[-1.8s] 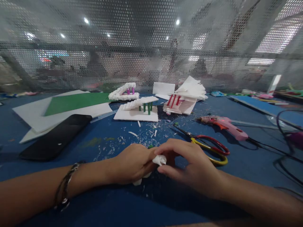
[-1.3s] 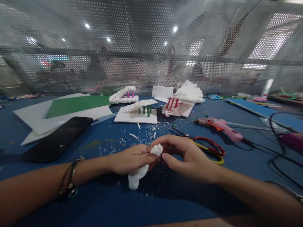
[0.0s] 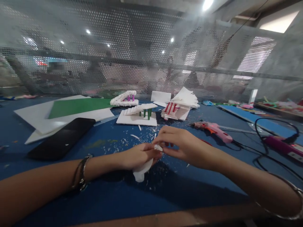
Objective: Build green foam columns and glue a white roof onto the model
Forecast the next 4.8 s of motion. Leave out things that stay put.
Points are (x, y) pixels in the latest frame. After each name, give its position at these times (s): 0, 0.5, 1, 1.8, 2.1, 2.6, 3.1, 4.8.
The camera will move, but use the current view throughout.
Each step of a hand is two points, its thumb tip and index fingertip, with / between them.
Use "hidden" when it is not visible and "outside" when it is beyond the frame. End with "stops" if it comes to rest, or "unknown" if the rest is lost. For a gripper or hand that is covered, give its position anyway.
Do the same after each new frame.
white tissue strip: (145, 166) (140, 160) (142, 148) (141, 141) (142, 142) (141, 143) (141, 143) (145, 153)
pink hot glue gun: (214, 129) (214, 129) (214, 129) (210, 116) (189, 109) (180, 113) (179, 114) (209, 125)
left hand: (161, 153)/(154, 160) (153, 149)/(151, 155) (150, 141)/(147, 147) (149, 134)/(144, 143) (149, 134)/(146, 142) (149, 135)/(146, 143) (149, 136)/(146, 143) (154, 144)/(145, 148)
right hand: (159, 149)/(151, 146) (157, 147)/(153, 150) (188, 128)/(181, 121) (215, 123)/(218, 127) (190, 123)/(195, 116) (182, 128)/(185, 118) (184, 128)/(184, 118) (208, 126)/(213, 133)

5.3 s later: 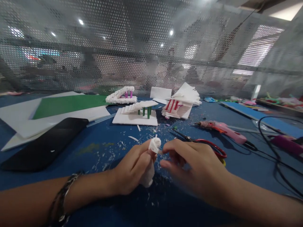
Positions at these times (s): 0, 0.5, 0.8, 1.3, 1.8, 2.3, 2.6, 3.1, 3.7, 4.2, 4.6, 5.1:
white tissue strip: (151, 164) (150, 163) (148, 165) (148, 167) (151, 164) (158, 178) (160, 165) (159, 166) (159, 165) (157, 166) (152, 167) (147, 151)
left hand: (156, 154)/(155, 162) (155, 148)/(154, 159) (153, 146)/(150, 158) (162, 152)/(153, 166) (160, 157)/(150, 172) (162, 187)/(148, 191) (160, 170)/(151, 176) (162, 172)/(151, 178) (162, 170)/(149, 178) (158, 171)/(150, 177) (153, 161)/(149, 168) (154, 150)/(158, 157)
right hand: (160, 160)/(161, 154) (161, 152)/(163, 160) (159, 151)/(162, 161) (159, 148)/(162, 158) (157, 153)/(162, 161) (166, 179)/(169, 178) (168, 172)/(175, 157) (165, 170)/(164, 153) (165, 174)/(164, 148) (173, 176)/(164, 146) (169, 146)/(166, 157) (170, 142)/(172, 156)

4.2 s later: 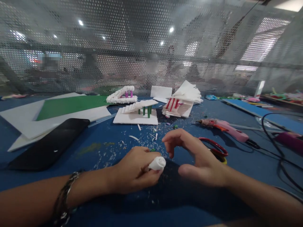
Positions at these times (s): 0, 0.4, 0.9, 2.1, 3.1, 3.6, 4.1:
white tissue strip: (156, 165) (152, 166) (147, 150) (147, 147) (154, 137) (154, 136) (153, 139)
left hand: (157, 169)/(149, 176) (153, 160)/(149, 167) (153, 149)/(158, 156) (158, 147)/(148, 170) (160, 140)/(154, 147) (159, 135)/(164, 145) (156, 139)/(169, 142)
right hand: (172, 175)/(163, 145) (168, 145)/(166, 156) (169, 141)/(172, 155) (150, 150)/(145, 143) (152, 139)/(157, 140) (153, 142)/(149, 139) (153, 142)/(147, 141)

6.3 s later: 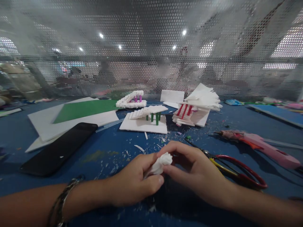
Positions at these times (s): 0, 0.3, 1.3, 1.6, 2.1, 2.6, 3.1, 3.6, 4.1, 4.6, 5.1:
white tissue strip: (158, 165) (159, 160) (146, 141) (142, 140) (128, 142) (140, 140) (144, 144) (142, 147) (144, 147) (144, 147) (147, 148)
scissors with red and yellow handles: (217, 163) (217, 163) (216, 155) (215, 153) (181, 166) (170, 173) (175, 172) (175, 173) (176, 171) stops
left hand: (163, 176)/(164, 177) (165, 168)/(164, 173) (154, 140)/(153, 151) (151, 132)/(144, 147) (143, 124)/(133, 139) (150, 139)/(145, 149) (153, 141)/(152, 153) (157, 144)/(148, 152) (158, 145)/(149, 151) (155, 144)/(148, 153) (157, 145)/(152, 157)
right hand: (161, 167)/(157, 160) (164, 166)/(157, 145) unknown

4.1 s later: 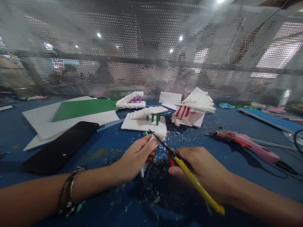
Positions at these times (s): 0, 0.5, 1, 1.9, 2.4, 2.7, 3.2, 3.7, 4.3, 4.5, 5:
white tissue strip: (152, 143) (152, 143) (155, 144) (156, 145) (159, 147) (150, 163) (131, 130) stops
small white tissue rosette: hidden hidden hidden hidden (161, 131) (161, 131) hidden hidden (171, 144) (172, 149) (173, 153)
scissors with red and yellow handles: (180, 164) (182, 163) (182, 163) (185, 160) (183, 159) (188, 152) (186, 156) (188, 158) stops
left hand: (163, 142)/(154, 147) (160, 141)/(154, 149) (163, 142)/(157, 153) (165, 146)/(158, 157) (165, 146)/(158, 158) (157, 165)/(146, 176) (145, 122)/(152, 124) (151, 119)/(151, 122) (172, 149)/(170, 143) (174, 156)/(170, 149) (173, 160)/(170, 153)
right hand: (162, 170)/(182, 172) (164, 162)/(183, 173) (166, 180)/(178, 170) (167, 175)/(184, 168) (164, 164)/(188, 168) (171, 160)/(193, 164) (188, 162)/(193, 160) (188, 160)/(192, 160) (188, 147)/(185, 140) (177, 158)/(175, 147) (172, 156)/(174, 156)

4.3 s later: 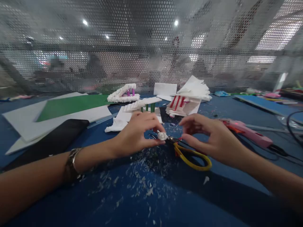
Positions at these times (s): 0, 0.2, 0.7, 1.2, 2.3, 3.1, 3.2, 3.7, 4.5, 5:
small white tissue rosette: (162, 136) (164, 141) (164, 145) (168, 141) (169, 147) (170, 140) (170, 140) (169, 142) (172, 136) (174, 137)
left hand: (164, 141)/(162, 135) (166, 148)/(163, 141) (166, 152)/(163, 145) (167, 145)/(167, 142) (168, 151)/(164, 151) (169, 152)/(166, 141) (169, 148)/(166, 142) (167, 144)/(165, 145) (144, 116)/(144, 111) (130, 118)/(129, 111)
right hand: (180, 138)/(178, 130) (168, 150)/(167, 138) (164, 148)/(166, 148) (168, 147)/(166, 139) (171, 150)/(167, 148) (173, 145)/(169, 136) (174, 145)/(170, 136) (173, 147)/(168, 138) (176, 143)/(170, 134) (179, 144)/(167, 136)

